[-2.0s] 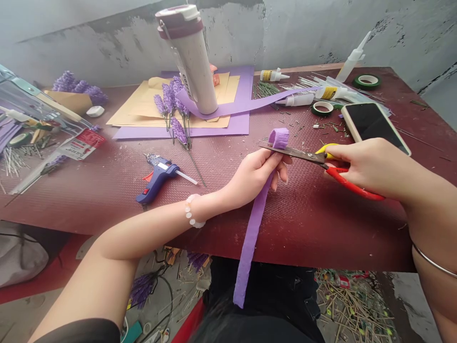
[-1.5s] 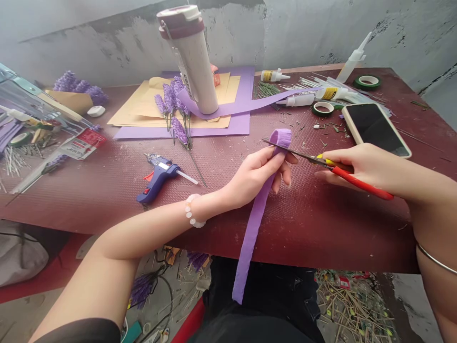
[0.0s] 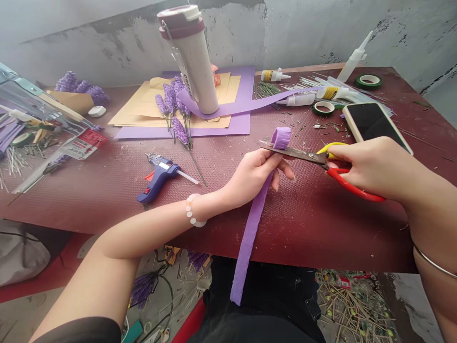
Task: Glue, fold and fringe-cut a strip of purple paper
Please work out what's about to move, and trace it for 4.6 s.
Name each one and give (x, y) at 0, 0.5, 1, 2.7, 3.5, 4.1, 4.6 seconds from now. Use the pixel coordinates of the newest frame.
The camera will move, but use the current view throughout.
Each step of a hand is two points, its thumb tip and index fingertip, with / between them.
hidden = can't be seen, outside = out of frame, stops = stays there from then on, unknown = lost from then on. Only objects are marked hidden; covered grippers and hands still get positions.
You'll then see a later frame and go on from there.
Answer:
red and yellow handled scissors: (326, 161) (328, 163) (321, 157) hidden (330, 171) (330, 171) (326, 164)
left hand: (288, 149)/(284, 166) (294, 151)/(288, 165) (279, 144)/(279, 160) (307, 157)/(297, 182) (314, 156)/(301, 182) (311, 155)/(303, 180) (306, 152)/(291, 171)
right hand: (322, 164)/(331, 171) (319, 168)/(339, 173) (304, 171)/(313, 161) unknown

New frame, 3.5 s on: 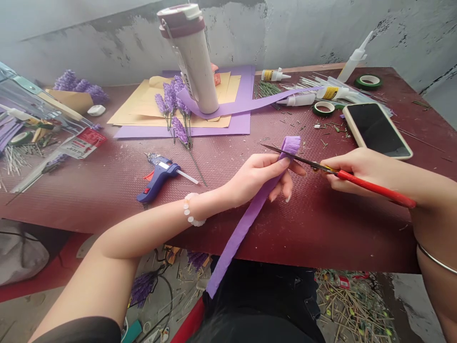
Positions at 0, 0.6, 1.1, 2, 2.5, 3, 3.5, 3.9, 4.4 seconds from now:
red and yellow handled scissors: (330, 171) (330, 171) (326, 164) (323, 160) (326, 164) (333, 167) (334, 167) (328, 164) (325, 160)
left hand: (315, 156)/(301, 182) (312, 154)/(303, 180) (307, 152)/(291, 171) (300, 148)/(291, 168) (296, 149)/(297, 170) (307, 153)/(305, 171) (306, 155)/(307, 172) (296, 154)/(298, 169) (286, 147)/(284, 164)
right hand: (318, 185)/(345, 183) (321, 187)/(345, 183) (303, 189)/(323, 177) (313, 175)/(325, 168) (315, 174)/(335, 173) (323, 184)/(350, 181) (323, 184)/(351, 180) (304, 181)/(334, 179) (303, 185)/(316, 168)

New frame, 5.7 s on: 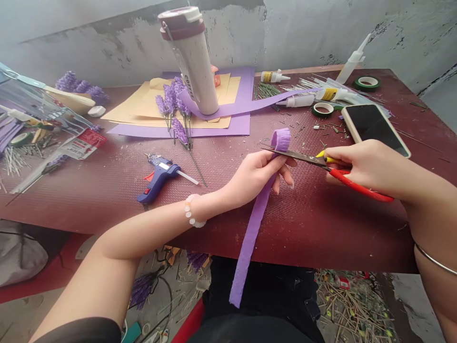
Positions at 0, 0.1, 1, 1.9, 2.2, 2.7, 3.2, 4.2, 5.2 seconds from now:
red and yellow handled scissors: (326, 164) (328, 166) (330, 165) (320, 162) (322, 161) (324, 163) (333, 168) (335, 169) (331, 172)
left hand: (294, 152)/(292, 170) (298, 153)/(295, 172) (301, 155)/(297, 172) (303, 148)/(288, 168) (293, 151)/(290, 168) (291, 151)/(288, 170) (306, 155)/(299, 173) (308, 154)/(305, 176) (307, 161)/(299, 183)
right hand: (313, 174)/(340, 174) (313, 178)/(342, 177) (306, 183)/(338, 178) (299, 185)/(319, 168) (312, 174)/(324, 170) (313, 172)/(332, 171) (321, 184)/(348, 180) (322, 186)/(350, 179) (318, 195)/(342, 184)

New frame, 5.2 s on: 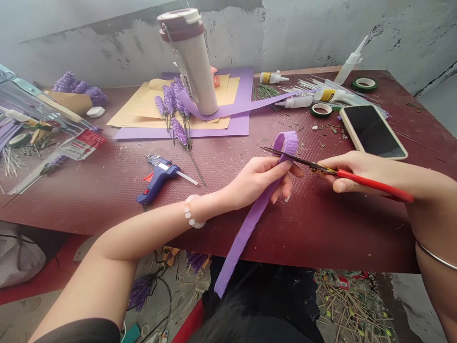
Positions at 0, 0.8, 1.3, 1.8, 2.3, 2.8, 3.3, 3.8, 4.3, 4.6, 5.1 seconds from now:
red and yellow handled scissors: (329, 171) (329, 171) (322, 164) (318, 160) (317, 162) (318, 164) (320, 164) (321, 165) (330, 170) stops
left hand: (305, 161)/(298, 183) (314, 156)/(301, 179) (290, 147)/(285, 166) (285, 148)/(283, 164) (283, 148)/(282, 164) (286, 151)/(284, 169) (289, 152)/(286, 169) (290, 153)/(287, 170) (300, 151)/(294, 173) (302, 150)/(295, 173) (300, 151)/(291, 171)
right hand: (316, 195)/(340, 184) (315, 186)/(333, 187) (301, 194)/(321, 175) (294, 183)/(319, 166) (305, 175)/(320, 170) (311, 169)/(318, 172) (317, 168)/(318, 173) (315, 173)/(323, 173) (319, 185)/(341, 183) stops

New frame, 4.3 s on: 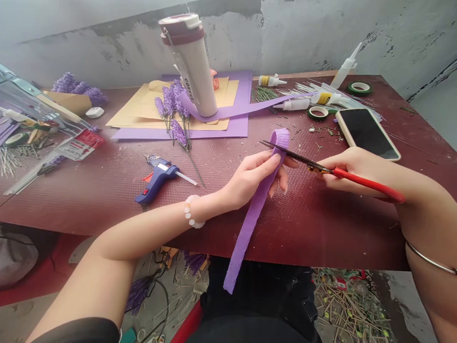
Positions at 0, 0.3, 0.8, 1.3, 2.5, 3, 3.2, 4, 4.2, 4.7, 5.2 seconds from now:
red and yellow handled scissors: (326, 171) (325, 170) (323, 170) (321, 169) (322, 163) (324, 157) (323, 157) (330, 154) (330, 154) stops
left hand: (296, 152)/(291, 173) (298, 152)/(292, 174) (296, 152)/(288, 172) (294, 149)/(287, 171) (307, 165)/(281, 170) (287, 152)/(279, 165) (285, 155)/(282, 163) (282, 153)/(282, 161) (282, 154)/(282, 159) (286, 153)/(281, 163) (273, 153)/(279, 161)
right hand: (315, 185)/(336, 183) (316, 185)/(336, 183) (315, 185)/(338, 182) (312, 186)/(335, 183) (302, 191)/(312, 173) (302, 170)/(326, 170) (300, 169)/(325, 168) (308, 165)/(329, 163) (306, 164)/(329, 162) (305, 165)/(328, 161) (308, 163)/(332, 162)

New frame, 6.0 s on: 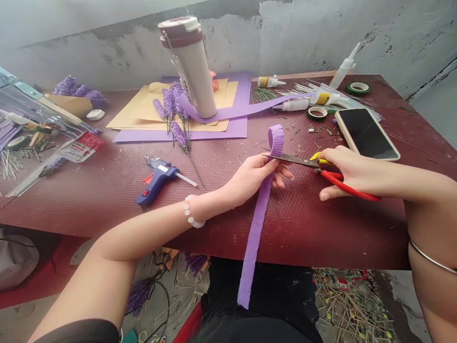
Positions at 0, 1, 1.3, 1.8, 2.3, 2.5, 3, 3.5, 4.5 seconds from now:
red and yellow handled scissors: (318, 166) (321, 164) (321, 166) (323, 166) (331, 169) (332, 170) (331, 170) (326, 166) (320, 166)
left hand: (283, 157)/(285, 169) (291, 160)/(288, 178) (290, 161)/(287, 175) (287, 161)/(291, 174) (300, 161)/(302, 177) (299, 161)/(300, 179) (299, 162)/(297, 179) (293, 156)/(289, 173) (285, 157)/(287, 171)
right hand: (304, 194)/(311, 172) (319, 177)/(329, 173) (317, 175)/(341, 172) (311, 177)/(345, 174) (321, 187)/(346, 177) (321, 189)/(345, 179) (319, 189)/(345, 181) (309, 193)/(328, 179) (302, 199)/(320, 173)

